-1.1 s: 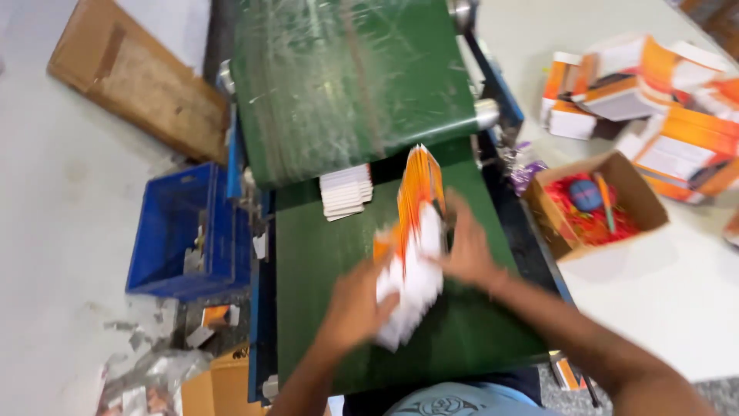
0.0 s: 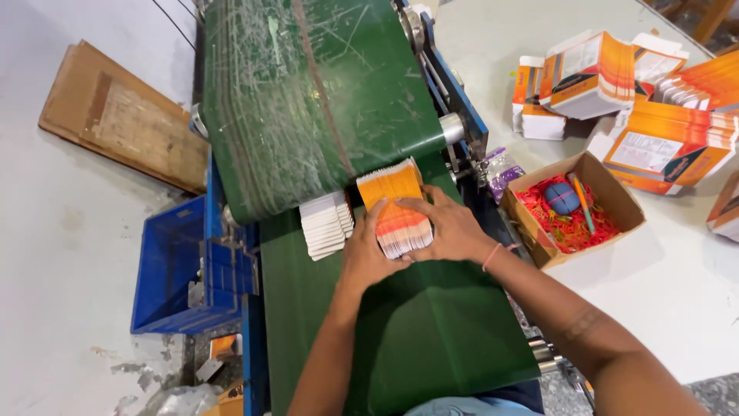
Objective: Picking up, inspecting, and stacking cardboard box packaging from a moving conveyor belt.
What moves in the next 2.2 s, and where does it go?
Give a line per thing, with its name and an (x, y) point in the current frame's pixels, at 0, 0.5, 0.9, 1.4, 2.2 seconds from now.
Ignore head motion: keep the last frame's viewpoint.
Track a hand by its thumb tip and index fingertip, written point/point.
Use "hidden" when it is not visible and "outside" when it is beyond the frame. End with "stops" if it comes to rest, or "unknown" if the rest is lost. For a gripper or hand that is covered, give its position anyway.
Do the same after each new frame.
stack of flat orange and white cartons: (395, 210) (409, 212) (412, 219) (441, 288) (579, 314)
left hand: (410, 260)/(382, 200) (430, 274)/(377, 205) (443, 288)/(397, 222) (419, 290)/(415, 267) (573, 233)/(554, 229)
right hand: (408, 261)/(400, 200) (402, 229)/(420, 159) (395, 228)/(430, 172) (454, 281)/(447, 237) (619, 335)/(582, 310)

